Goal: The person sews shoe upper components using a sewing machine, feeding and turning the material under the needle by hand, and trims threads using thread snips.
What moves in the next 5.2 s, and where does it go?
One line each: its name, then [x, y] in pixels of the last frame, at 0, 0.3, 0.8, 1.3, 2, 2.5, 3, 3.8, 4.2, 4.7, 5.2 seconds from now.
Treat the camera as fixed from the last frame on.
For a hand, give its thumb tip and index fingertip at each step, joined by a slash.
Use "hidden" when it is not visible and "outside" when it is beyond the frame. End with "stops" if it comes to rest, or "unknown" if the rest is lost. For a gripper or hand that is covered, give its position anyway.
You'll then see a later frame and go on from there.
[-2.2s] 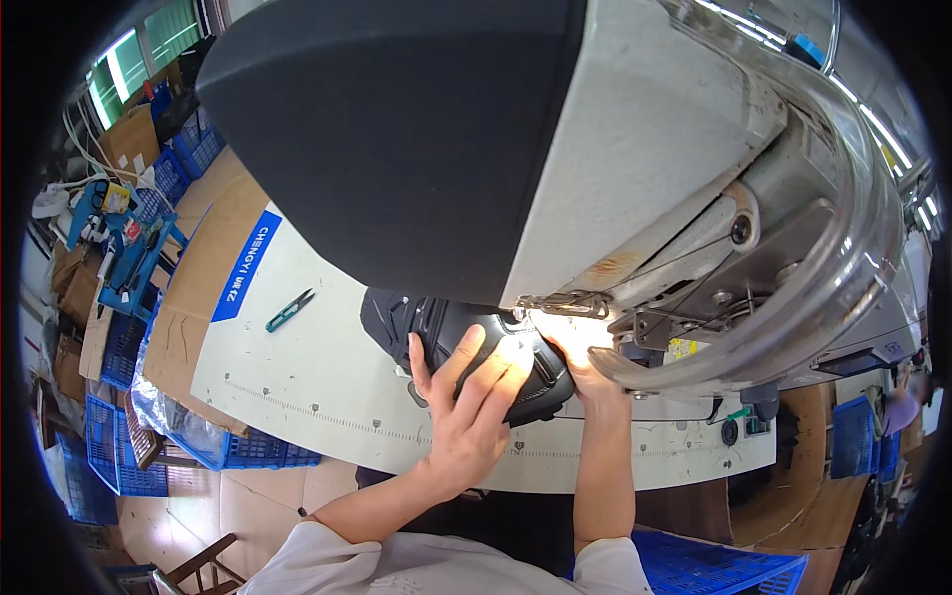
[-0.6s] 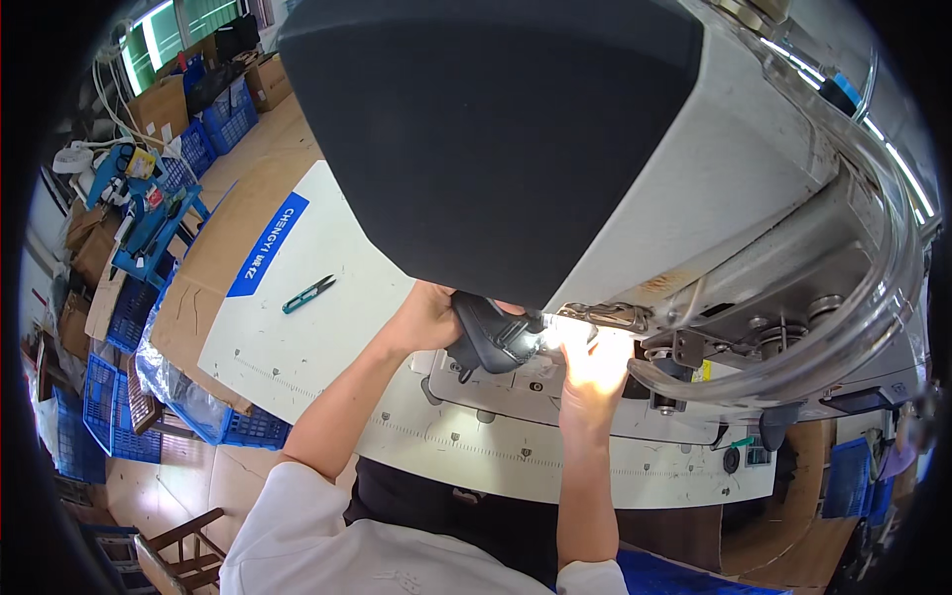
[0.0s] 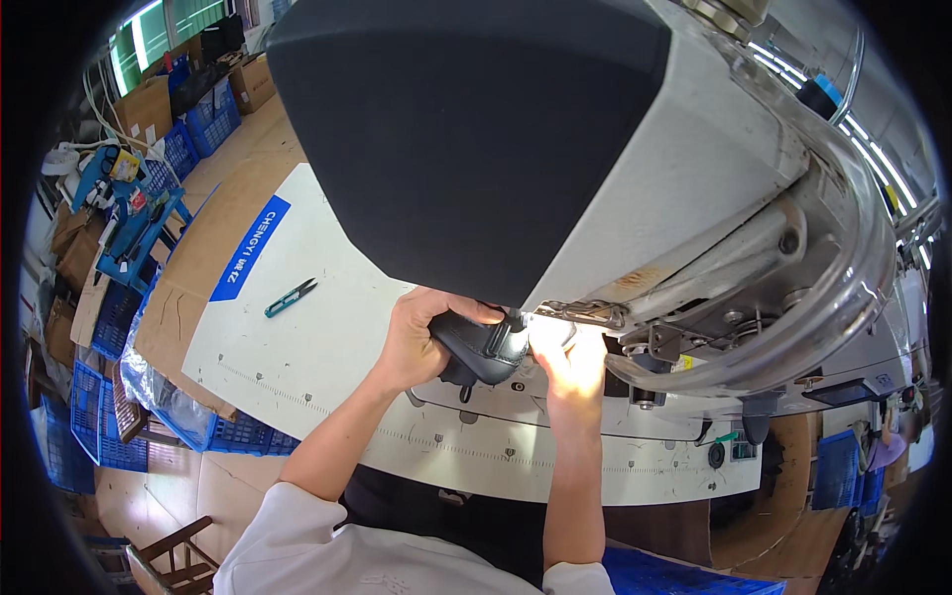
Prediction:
black leather boot upper: [480, 345] [482, 343] [485, 341] [477, 335] [475, 331] [486, 357] [481, 352] [469, 335] [465, 334] [471, 332] [382, 313]
left hand: [475, 338]/[493, 317] [471, 336]/[490, 314] [457, 327]/[487, 308] [450, 324]/[482, 299] [448, 315]/[481, 293] [477, 347]/[489, 333] [467, 337]/[484, 320] [465, 317]/[489, 299] [457, 311]/[481, 296] [449, 322]/[480, 299] [337, 268]/[342, 217]
right hand: [546, 336]/[547, 328] [546, 336]/[550, 325] [518, 360]/[535, 328] [520, 352]/[528, 338] [521, 347]/[524, 337] [500, 397]/[515, 344] [499, 379]/[515, 345] [518, 358]/[525, 345] [511, 347]/[518, 339] [513, 345]/[517, 328] [431, 388]/[424, 365]

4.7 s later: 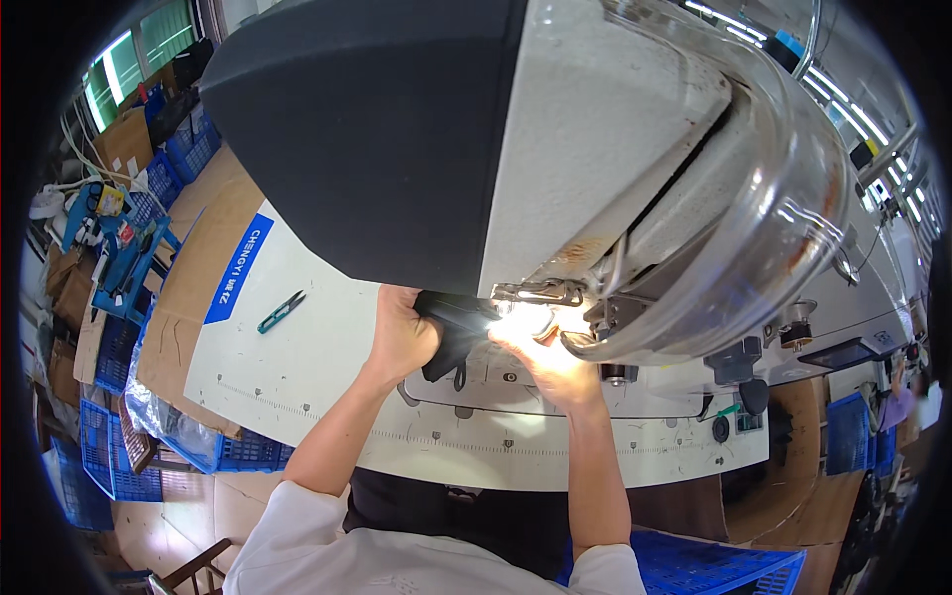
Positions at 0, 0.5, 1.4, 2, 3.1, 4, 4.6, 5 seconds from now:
black leather boot upper: [454, 327] [365, 317] [457, 416] [450, 397] [451, 392] [440, 395] [426, 359] [537, 412]
left hand: [431, 319]/[458, 293] [317, 278]/[318, 227] [465, 321]/[475, 294] [466, 312]/[468, 296] [456, 250]/[460, 249] [367, 228]/[379, 229] [317, 232]/[327, 223] unknown
right hand: [497, 336]/[501, 319] [421, 387]/[410, 364] [519, 382]/[519, 376] [507, 375]/[513, 366] [515, 364]/[518, 357] [490, 340]/[493, 337] [371, 400]/[414, 364] [442, 456]/[454, 453]

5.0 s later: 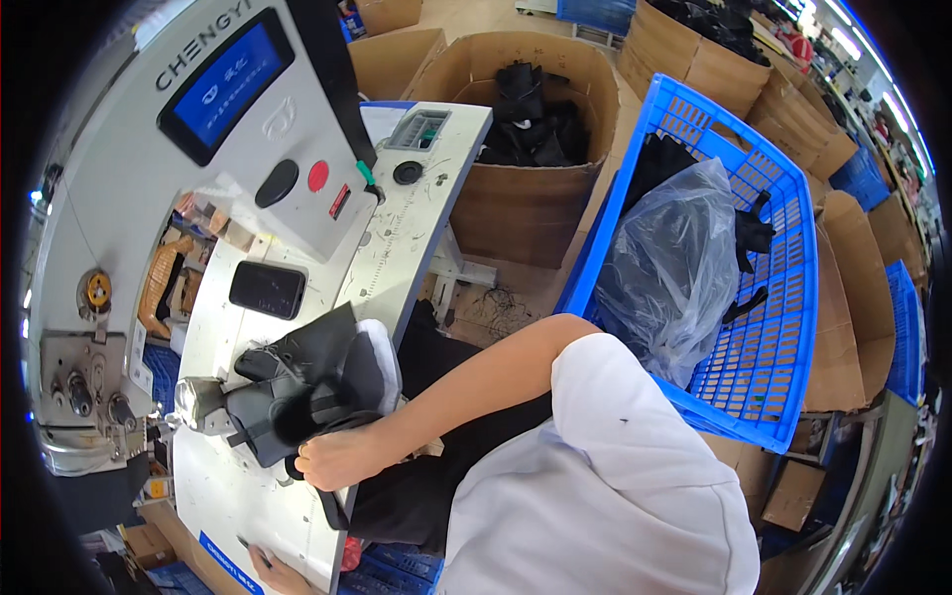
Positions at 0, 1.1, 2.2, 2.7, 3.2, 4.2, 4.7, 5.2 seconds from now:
black leather boot upper: [309, 390] [369, 336] [387, 365] [378, 368] [381, 366] [495, 274] [507, 95] [507, 95]
teal thread snips: hidden [343, 499] [258, 487] [269, 465] [263, 492] [260, 491] [249, 525] [245, 524]
clear plastic bag of dark parts: [669, 271] [669, 271] [669, 271] [669, 271] [669, 271] [669, 271] [669, 271] [682, 247]
right hand: [330, 483]/[329, 473] [362, 453]/[361, 450] [405, 446]/[401, 450] [400, 448]/[395, 450] [395, 448]/[380, 451] [465, 182]/[463, 100] [678, 200]/[729, 165] [733, 209]/[723, 209]

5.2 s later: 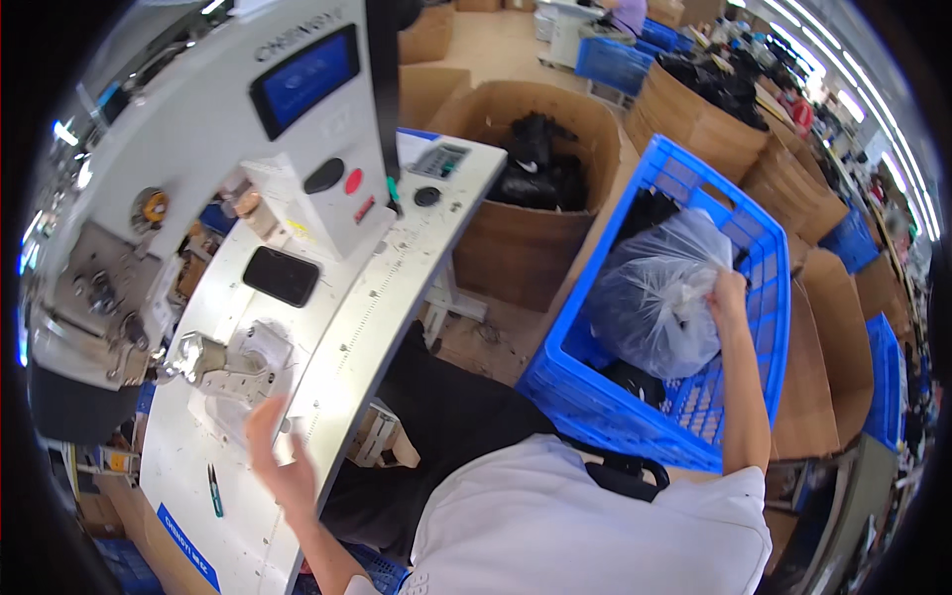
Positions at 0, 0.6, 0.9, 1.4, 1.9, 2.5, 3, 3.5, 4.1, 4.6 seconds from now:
black leather boot upper: [649, 213] [649, 213] [649, 213] [649, 213] [649, 213] [649, 213] [627, 221] [557, 254] [290, 478] [262, 437]
clear plastic bag of dark parts: [662, 295] [505, 417] [282, 578] hidden outside outside outside stops
left hand: [291, 444]/[279, 409] [477, 418]/[498, 354] [443, 562]/[393, 456] unknown
right hand: [714, 266]/[704, 265] [542, 69]/[489, 45] [216, 386]/[151, 257] unknown

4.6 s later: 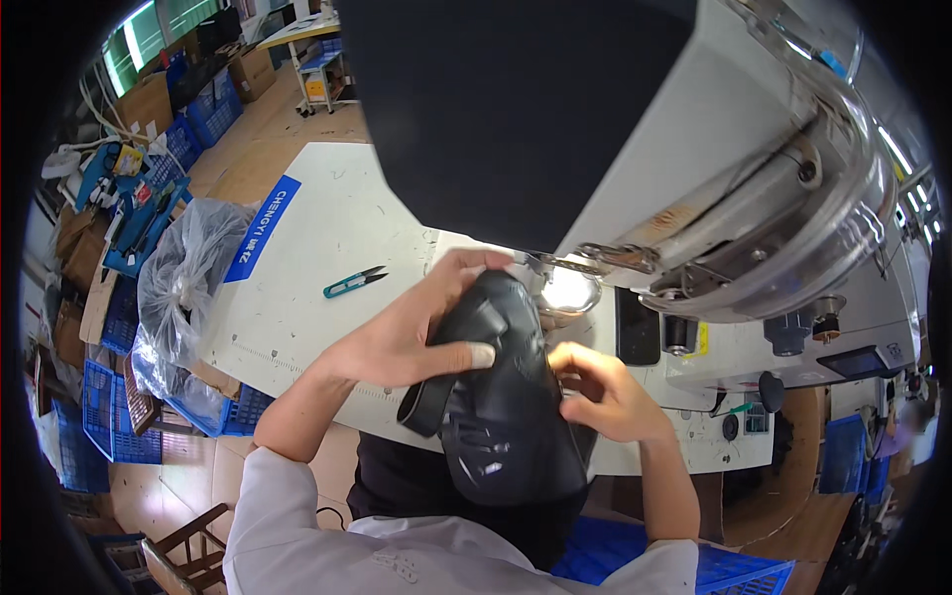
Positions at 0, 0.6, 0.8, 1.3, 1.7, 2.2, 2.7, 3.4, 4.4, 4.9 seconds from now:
black leather boot upper: [503, 390] [493, 379] [489, 371] [488, 367] [499, 368] [498, 360] [490, 369] [486, 372] [481, 368] [473, 368]
teal thread snips: [354, 283] [354, 283] [354, 283] [354, 298] [440, 297] [339, 296] [327, 309] stops
left hand: [490, 354]/[505, 266] [486, 328]/[500, 280] [498, 318]/[517, 264] [337, 307]/[346, 293] [468, 351]/[492, 321] [337, 307]/[344, 288] [463, 218]/[487, 254] [476, 255]/[492, 262] [508, 301]/[506, 267] [508, 306]/[501, 273]
right hand: [555, 411]/[543, 376] [544, 333]/[560, 324] [548, 334]/[561, 326] [559, 313]/[571, 305] [565, 318]/[577, 312] [562, 343]/[553, 342] [534, 345]/[534, 332] [533, 349]/[535, 332] [528, 345]/[532, 325] [531, 344]/[533, 323]

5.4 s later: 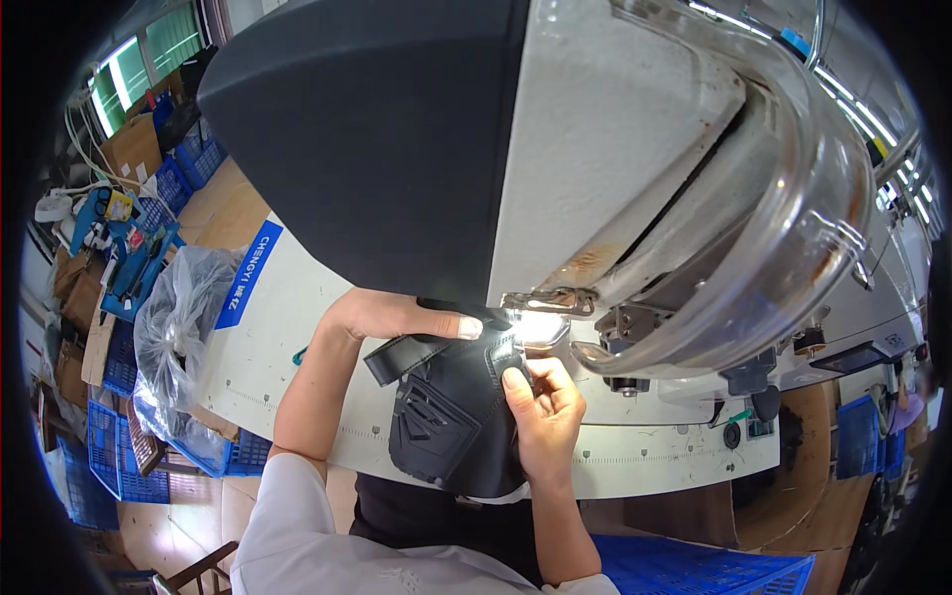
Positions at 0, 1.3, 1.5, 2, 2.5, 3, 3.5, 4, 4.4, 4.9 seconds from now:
black leather boot upper: [454, 405] [503, 412] [498, 408] [468, 399] [461, 390] [457, 389] [447, 390] [437, 382] [442, 380] [466, 385]
left hand: [479, 335]/[467, 310] [490, 332]/[471, 308] [485, 320]/[479, 305] [379, 287]/[387, 263] [462, 461]/[430, 380] [445, 405]/[422, 352] [427, 366]/[414, 333] [421, 339]/[417, 306] [420, 345]/[414, 313] [449, 380]/[430, 354]
right hand: [508, 376]/[512, 369] [539, 370]/[550, 357] [536, 365]/[548, 356] [523, 354]/[529, 352] [523, 347]/[525, 358] [513, 382]/[537, 356] [504, 378]/[534, 353] [489, 370]/[525, 347] [488, 373]/[526, 345] [518, 374]/[544, 343]

